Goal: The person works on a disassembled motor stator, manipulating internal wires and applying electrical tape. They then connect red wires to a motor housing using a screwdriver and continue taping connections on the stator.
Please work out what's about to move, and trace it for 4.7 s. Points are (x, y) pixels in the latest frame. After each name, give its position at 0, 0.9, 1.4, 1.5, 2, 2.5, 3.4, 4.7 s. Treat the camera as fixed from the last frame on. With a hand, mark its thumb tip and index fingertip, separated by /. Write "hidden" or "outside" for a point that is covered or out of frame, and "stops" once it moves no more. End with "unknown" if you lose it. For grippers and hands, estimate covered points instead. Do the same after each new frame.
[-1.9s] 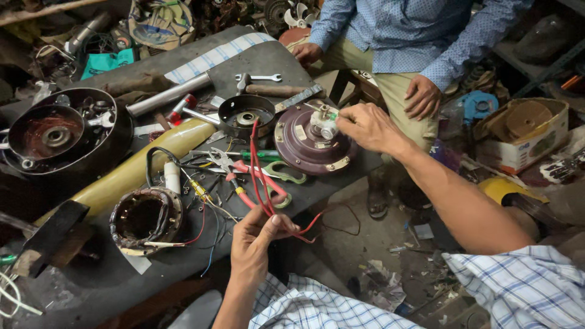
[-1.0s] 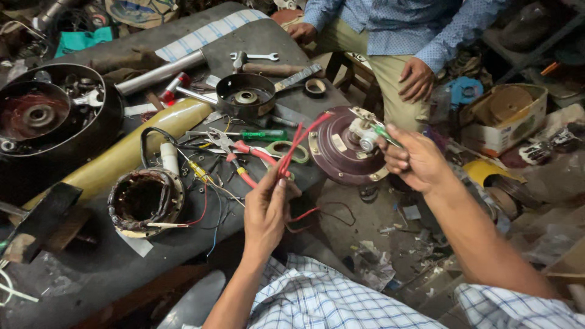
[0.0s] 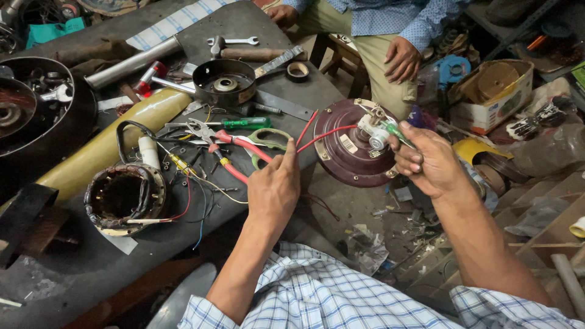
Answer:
red test wires: (306, 144) (311, 145) (330, 143) (330, 142) (338, 145) (335, 146) (332, 139) (333, 131)
left hand: (294, 164)/(291, 140) (297, 166)/(297, 140) (319, 162)/(319, 145) (320, 159)/(320, 143) (326, 163)/(329, 149) (323, 162)/(326, 147) (314, 154)/(325, 140) (322, 128)/(318, 129)

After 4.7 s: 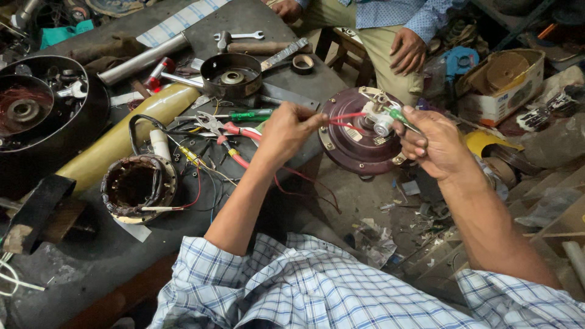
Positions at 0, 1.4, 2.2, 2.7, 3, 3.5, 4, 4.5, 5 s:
maroon fan motor housing: (365, 132) (378, 126) (379, 126) (378, 126) (378, 125) (377, 125) (378, 124) (378, 123) (370, 125)
red test wires: (337, 120) (346, 125) (353, 117) (359, 113) (360, 113) (361, 112) (364, 107) (364, 107) (358, 115)
small green tester screwdriver: (399, 116) (414, 109) (413, 110) (412, 110) (412, 109) (411, 109) (412, 108) (411, 110) (406, 113)
left hand: (326, 117)/(323, 119) (335, 128)/(337, 122) (344, 126)/(342, 90) (349, 123)/(352, 86) (350, 125)/(353, 89) (350, 123)/(354, 84) (340, 120)/(363, 79) (339, 125)/(357, 83) (335, 139)/(347, 94)
right hand: (410, 108)/(403, 129) (427, 101)/(419, 122) (425, 103)/(417, 124) (425, 103)/(415, 124) (425, 102)/(416, 124) (424, 102)/(414, 124) (425, 102)/(415, 124) (424, 104)/(415, 126) (420, 106)/(410, 128)

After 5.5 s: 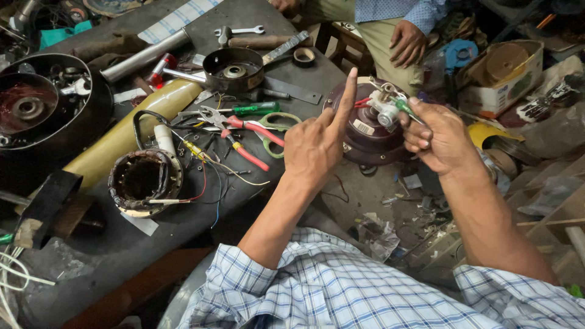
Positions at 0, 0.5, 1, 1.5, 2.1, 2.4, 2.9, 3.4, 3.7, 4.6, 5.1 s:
red test wires: (360, 103) (355, 107) (348, 111) (353, 106) (350, 107) (350, 107) (347, 103) (354, 105) (356, 106) stops
left hand: (337, 119)/(355, 76) (332, 127)/(345, 79) (329, 127)/(330, 81) (332, 122)/(347, 70) (336, 114)/(321, 60) (339, 115)/(319, 66) (329, 111)/(311, 52) (338, 113)/(315, 58) (341, 114)/(317, 59) (344, 115)/(329, 62) (341, 112)/(336, 54)

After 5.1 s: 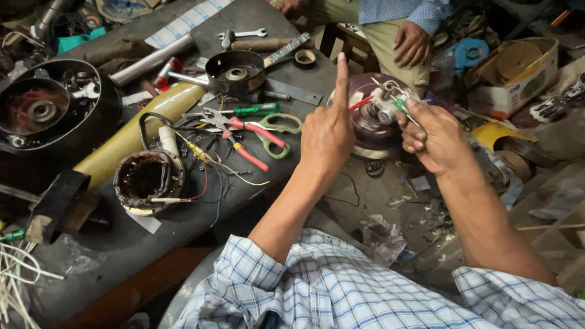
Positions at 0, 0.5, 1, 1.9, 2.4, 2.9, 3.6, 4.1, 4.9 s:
maroon fan motor housing: (373, 117) (372, 121) (375, 126) (373, 120) (395, 131) (462, 143) (466, 122) (450, 120) (454, 107)
red test wires: (358, 105) (353, 109) (351, 112) (352, 108) (375, 95) outside outside (342, 30) (342, 30)
small green tester screwdriver: (402, 106) (396, 111) (394, 117) (394, 113) (425, 124) (487, 141) (491, 125) (476, 122) (509, 98)
left hand: (342, 110)/(335, 54) (344, 113)/(329, 59) (344, 117)/(325, 61) (345, 115)/(327, 59) (367, 103)/(349, 49) outside outside (403, 94)/(387, 94) (411, 78)/(429, 75)
right hand: (415, 101)/(405, 122) (408, 108)/(398, 130) (402, 111)/(395, 132) (406, 107)/(394, 129) (438, 121)/(424, 137) (504, 141)/(488, 152) (504, 123)/(490, 133) (491, 119)/(473, 133) (508, 88)/(496, 100)

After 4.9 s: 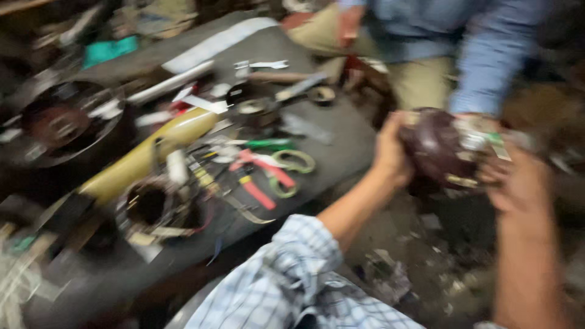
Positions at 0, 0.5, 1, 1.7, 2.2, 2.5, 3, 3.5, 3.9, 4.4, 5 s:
maroon fan motor housing: (441, 148) hidden hidden (194, 129) stops
small green tester screwdriver: (496, 143) hidden hidden (194, 130) (183, 141) stops
green-handled scissors: (279, 167) (279, 167) (279, 167) (279, 167) (279, 167) (257, 163) (315, 155) (316, 211) (211, 239) (236, 221) (309, 189)
wound motor stator with leads: (154, 210) (154, 210) (154, 210) (130, 214) (129, 215) (128, 212) (126, 215) (133, 225) stops
left hand: (399, 115)/(417, 114) (382, 218)/(389, 186) (128, 275)/(82, 248) (124, 245)/(73, 226) (120, 242)/(68, 223) (118, 242)/(70, 222) (111, 247)/(69, 226) (149, 303)/(127, 247) (188, 289)/(188, 255) (219, 305)/(230, 283) (89, 277)/(44, 255)

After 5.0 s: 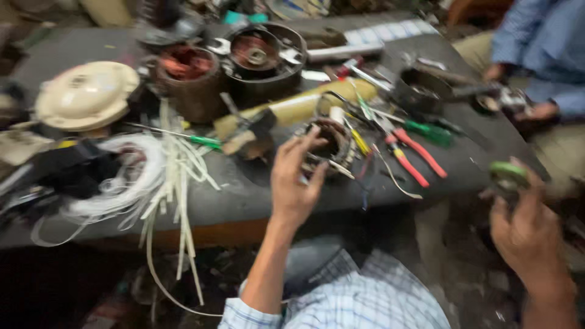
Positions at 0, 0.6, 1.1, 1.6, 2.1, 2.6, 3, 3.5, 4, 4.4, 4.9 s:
green-handled scissors: (507, 178) (442, 145) (390, 128) (388, 128) (408, 119) (390, 125) (404, 120) (390, 128) (393, 128) (397, 128) (424, 128)
wound motor stator with leads: (324, 146) (317, 135) stops
left hand: (326, 165)/(318, 131) (325, 151)/(310, 112) (323, 147)/(305, 108) stops
right hand: (497, 201)/(516, 169) (389, 140)/(389, 113) (334, 155)/(325, 122) (329, 154)/(315, 124) (342, 149)/(334, 114) (332, 154)/(318, 128) (342, 149)/(333, 118) (332, 154)/(323, 127) (337, 154)/(330, 120) (339, 157)/(332, 124) (416, 135)/(409, 119)

